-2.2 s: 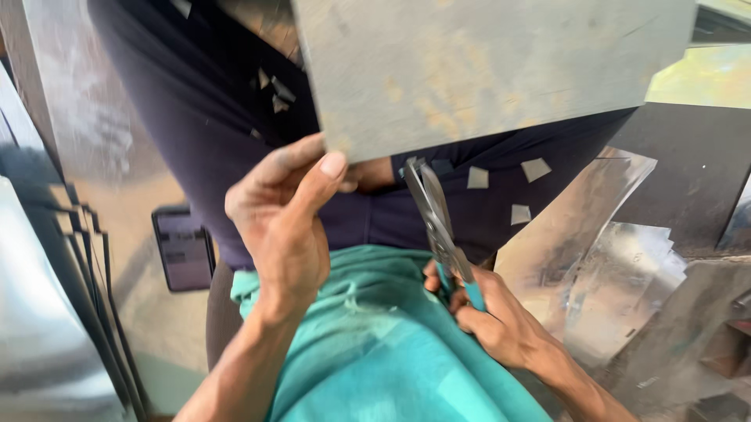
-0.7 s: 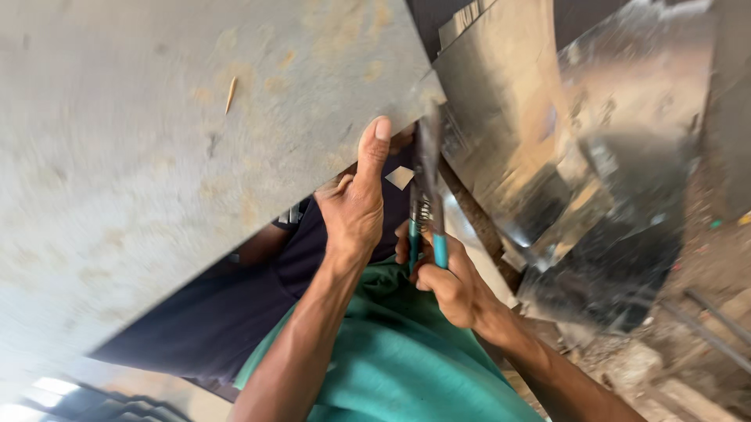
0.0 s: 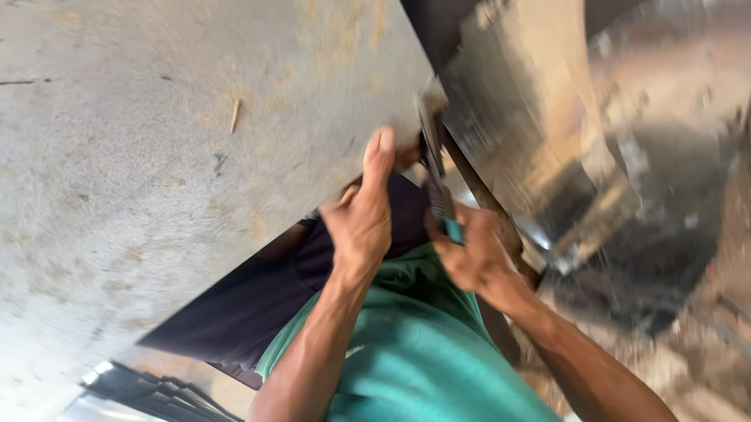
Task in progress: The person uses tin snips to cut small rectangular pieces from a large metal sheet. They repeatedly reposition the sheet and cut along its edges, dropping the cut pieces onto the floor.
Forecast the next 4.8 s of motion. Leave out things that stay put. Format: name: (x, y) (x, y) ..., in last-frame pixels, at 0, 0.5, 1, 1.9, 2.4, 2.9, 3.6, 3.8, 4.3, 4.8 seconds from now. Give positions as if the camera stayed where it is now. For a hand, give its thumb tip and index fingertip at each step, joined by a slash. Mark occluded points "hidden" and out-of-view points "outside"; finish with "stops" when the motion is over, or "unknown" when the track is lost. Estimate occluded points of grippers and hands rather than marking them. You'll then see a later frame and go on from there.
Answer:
tin snips with teal handles: (437, 176) (465, 201) (439, 130) (411, 171) (358, 203) (352, 205) (377, 193) (369, 201) (355, 225) (288, 259)
dull grey stained metal sheet: (188, 147) (28, 230) outside outside outside outside outside outside outside hidden
left hand: (386, 139)/(384, 128) (402, 155)/(379, 135) outside/(113, 378) outside outside outside (34, 355)/(64, 337) outside (11, 378)/(44, 342) (145, 299)/(140, 282)
right hand: (440, 249)/(439, 239) (457, 216)/(453, 205) (475, 177)/(463, 180) (449, 209)/(443, 207) (407, 237)/(398, 230) (399, 241)/(383, 236) (429, 230)/(415, 224) (423, 236)/(407, 231) (391, 268)/(378, 269) (339, 328)/(309, 293)

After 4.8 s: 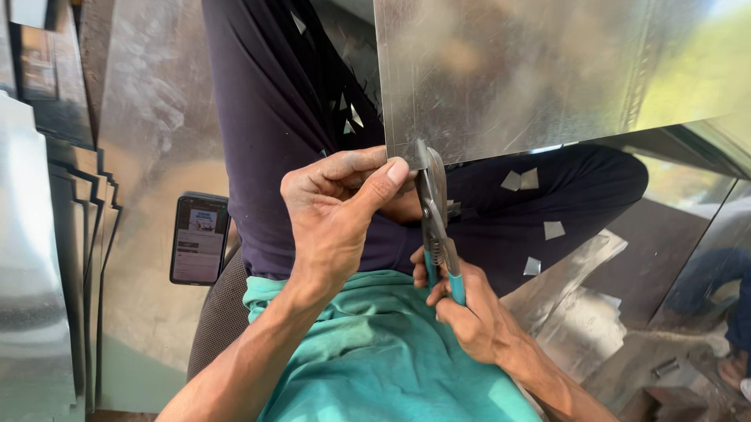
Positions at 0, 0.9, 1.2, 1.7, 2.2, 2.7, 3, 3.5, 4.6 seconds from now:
tin snips with teal handles: (437, 229) (472, 267) (501, 265) (503, 251) (544, 279) (473, 274) (460, 250) (462, 247) (515, 262)
shiny seamed metal sheet: (552, 70) (448, 101) (351, 98) (344, 86) (362, 69) (547, 119) (563, 141) (543, 146) (375, 84)
left hand: (396, 167)/(396, 151) (434, 131)/(441, 128) (526, 191)/(513, 170) (520, 204)/(509, 176) (556, 215)/(548, 203) (429, 189)/(428, 174) (447, 186)/(446, 176) (459, 147)/(454, 158) (552, 220)/(547, 210)
right hand: (443, 309)/(416, 263) (504, 322)/(481, 297) (476, 336)/(465, 287) (484, 310)/(471, 295) (526, 304)/(520, 300) (477, 345)/(456, 309) (457, 328)/(435, 283) (467, 305)/(457, 303) (488, 314)/(480, 297)

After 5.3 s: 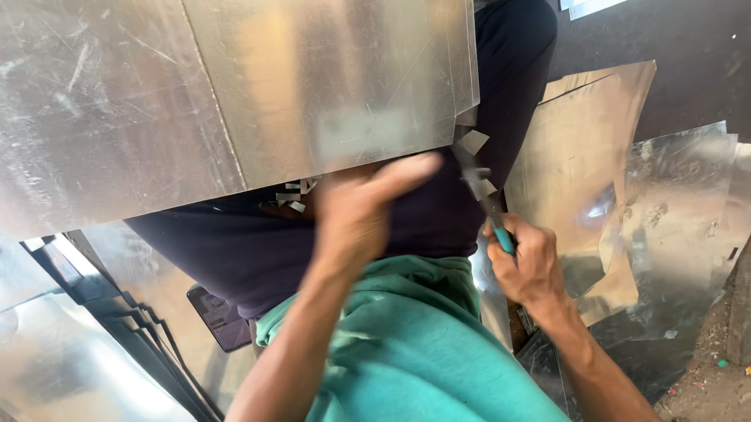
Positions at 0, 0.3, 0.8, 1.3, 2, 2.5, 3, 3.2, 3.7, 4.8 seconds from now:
tin snips with teal handles: (483, 197) (489, 201) (395, 222) (297, 254) (328, 233) (458, 226) (454, 210) (474, 206) (485, 218) (432, 215)
shiny seamed metal sheet: (229, 100) (221, 112) (93, 140) (67, 180) (195, 120) (293, 101) (308, 100) (306, 94) (302, 96) (434, 86)
left hand: (404, 178)/(406, 166) outside (36, 288)/(49, 262) (150, 276)/(152, 257) (86, 171)/(139, 208) (417, 163)/(423, 153) (424, 158)/(402, 122) (403, 128)/(394, 114) (293, 169)/(299, 154) (359, 168)/(357, 160)
right hand: (494, 247)/(490, 241) (494, 262)/(488, 256) (429, 284)/(416, 279) (339, 324)/(312, 290) (377, 284)/(383, 281) (452, 304)/(433, 266) (447, 279)/(434, 273) (489, 250)/(510, 244) (496, 268)/(490, 267) (453, 277)/(438, 266)

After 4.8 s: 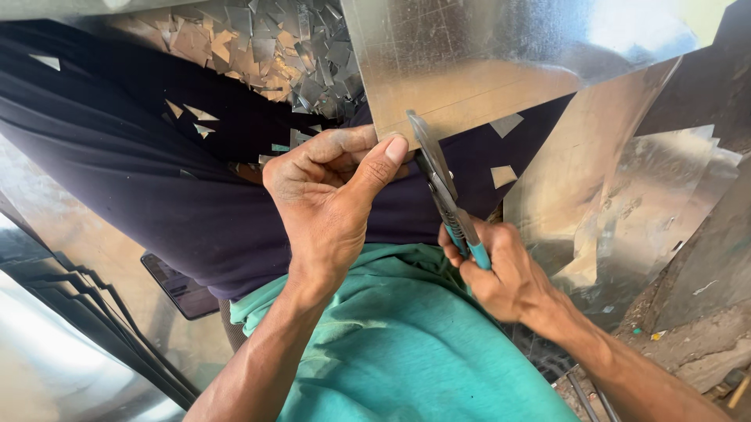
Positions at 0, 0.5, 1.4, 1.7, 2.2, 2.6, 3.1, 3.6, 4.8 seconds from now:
tin snips with teal handles: (448, 197) (471, 229) (472, 176) (475, 176) (465, 212) (478, 154) (483, 155) (481, 164) (383, 204)
shiny seamed metal sheet: (522, 56) (429, 51) outside outside outside hidden outside outside hidden
shiny seamed metal sheet: hidden hidden (38, 140) (38, 140) (38, 140) (38, 140) (38, 140) outside outside
left hand: (391, 148)/(387, 138) (347, 96)/(356, 169) (544, 91)/(530, 79) (547, 88)/(535, 75) (602, 107)/(565, 65) (340, 195)/(368, 151) outside (99, 313)/(102, 267) (241, 221)/(244, 201)
right hand: (471, 264)/(452, 251) (499, 285)/(474, 268) (424, 249)/(416, 216) (425, 236)/(423, 228) (454, 250)/(453, 237) (461, 199)/(459, 194) (481, 198)/(476, 194) (487, 197)/(480, 193) (427, 266)/(397, 241)

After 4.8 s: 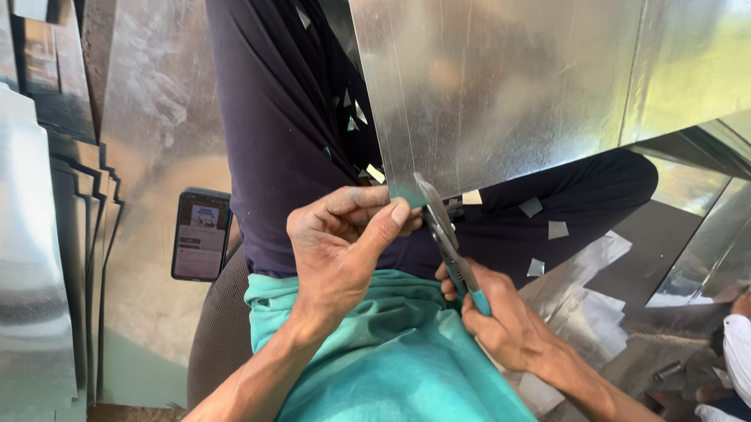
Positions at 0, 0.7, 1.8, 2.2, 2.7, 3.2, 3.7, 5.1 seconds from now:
tin snips with teal handles: (451, 249) (475, 268) (487, 234) (502, 243) (464, 253) (422, 237) (426, 239) (486, 248)
shiny seamed metal sheet: (540, 82) (432, 64) (361, 76) (284, 44) (438, 73) (521, 100) (520, 115) (367, 36)
left hand: (400, 206)/(404, 193) (390, 136)/(405, 168) (524, 178)/(510, 145) (475, 179)/(454, 155) (309, 157)/(317, 157) (387, 174)/(387, 163) (407, 119)/(396, 138) (523, 165)/(506, 156)
right hand: (469, 311)/(443, 282) (505, 321)/(486, 297) (490, 285)/(485, 276) (490, 288)/(482, 274) (462, 309)/(449, 300) (428, 316)/(405, 273) (433, 293)/(422, 285) (491, 287)/(502, 282)

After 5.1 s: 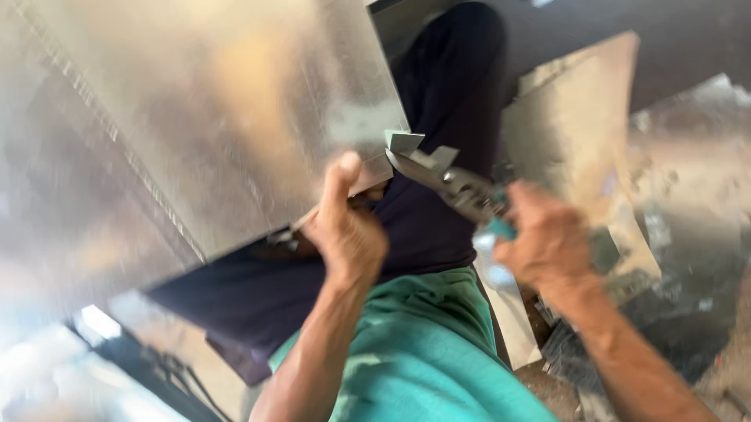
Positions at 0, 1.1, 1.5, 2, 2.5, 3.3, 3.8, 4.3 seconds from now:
tin snips with teal handles: (455, 190) (421, 203) (304, 289) (265, 280) (320, 258) (433, 221) (470, 219) (456, 225)
shiny seamed metal sheet: (188, 135) outside (48, 194) (52, 225) (114, 206) (230, 153) (197, 151) (319, 124)
left hand: (353, 134)/(355, 125) outside/(22, 354) (138, 340)/(147, 320) (141, 341)/(141, 326) (60, 279)/(137, 287) (375, 195)/(321, 152) (396, 164)/(388, 150) (187, 224)/(198, 214)
right hand: (486, 223)/(497, 209) (445, 267)/(434, 264) (354, 342)/(327, 308) (316, 334)/(297, 313) (385, 299)/(373, 290) (435, 297)/(426, 283) (486, 262)/(481, 247) (465, 288)/(456, 282)

